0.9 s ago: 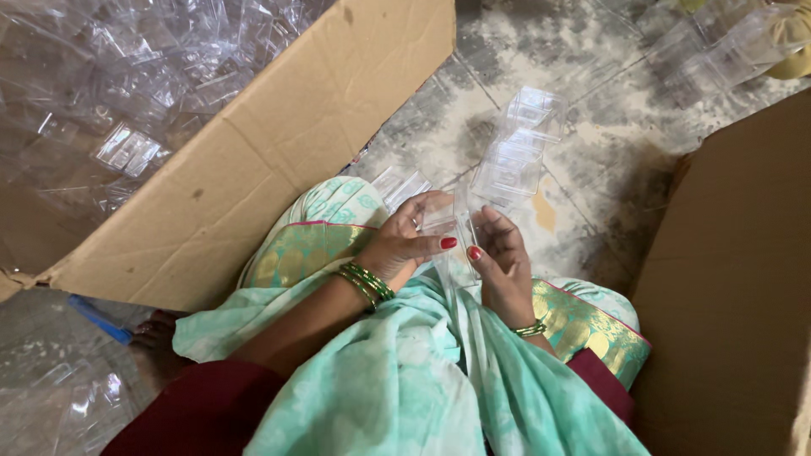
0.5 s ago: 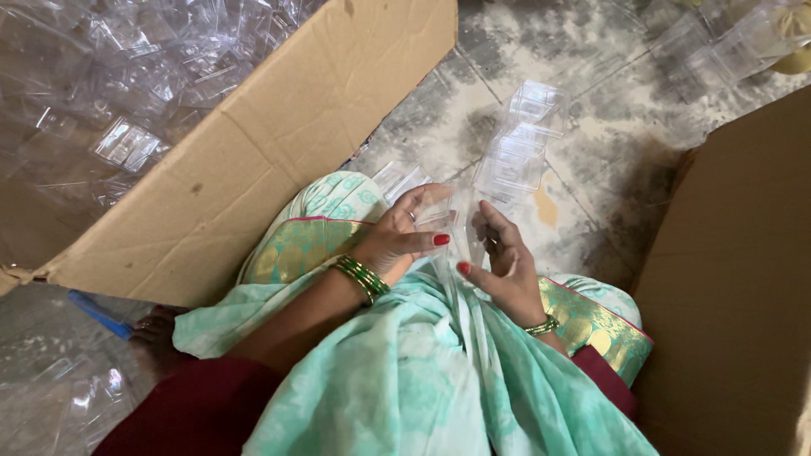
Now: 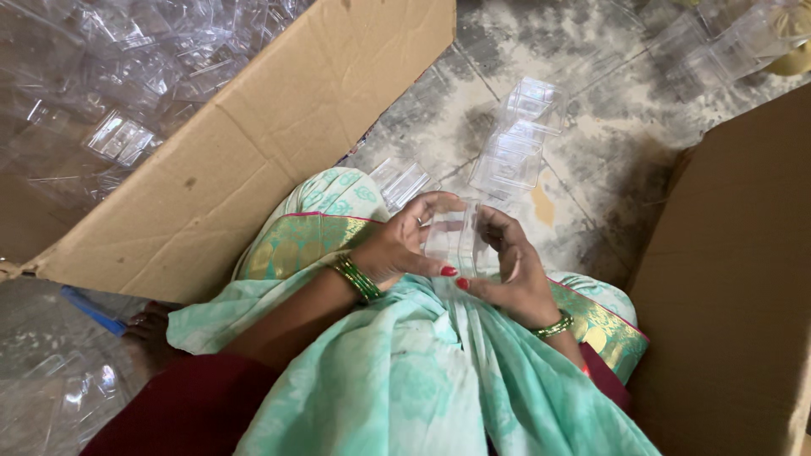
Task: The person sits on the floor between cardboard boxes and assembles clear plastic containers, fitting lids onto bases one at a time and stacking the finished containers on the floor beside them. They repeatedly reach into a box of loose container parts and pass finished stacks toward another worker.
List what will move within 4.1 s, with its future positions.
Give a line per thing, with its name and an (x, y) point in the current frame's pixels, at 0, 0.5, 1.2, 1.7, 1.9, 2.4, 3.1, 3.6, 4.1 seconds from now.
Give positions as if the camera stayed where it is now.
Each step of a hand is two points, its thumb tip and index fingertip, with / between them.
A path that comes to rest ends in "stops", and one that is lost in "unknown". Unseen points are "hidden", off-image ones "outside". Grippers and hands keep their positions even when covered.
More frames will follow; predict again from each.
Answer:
clear plastic container with lid: (454, 243) (457, 248) (457, 258) (455, 258) (456, 253) (458, 235) (479, 231) (491, 229) (485, 212)
left hand: (441, 272)/(456, 201) (440, 279)/(460, 202) (445, 303)/(454, 215) (444, 306)/(452, 218) (445, 297)/(453, 212) (432, 231)/(436, 217) (367, 168)/(376, 162) (441, 190)/(398, 150) (413, 187)/(394, 158)
right hand: (464, 286)/(480, 211) (468, 296)/(486, 218) (463, 305)/(484, 222) (459, 308)/(480, 225) (462, 306)/(480, 219) (477, 238)/(478, 215) (457, 277)/(442, 257) (506, 219)/(504, 227) (597, 205)/(618, 192)

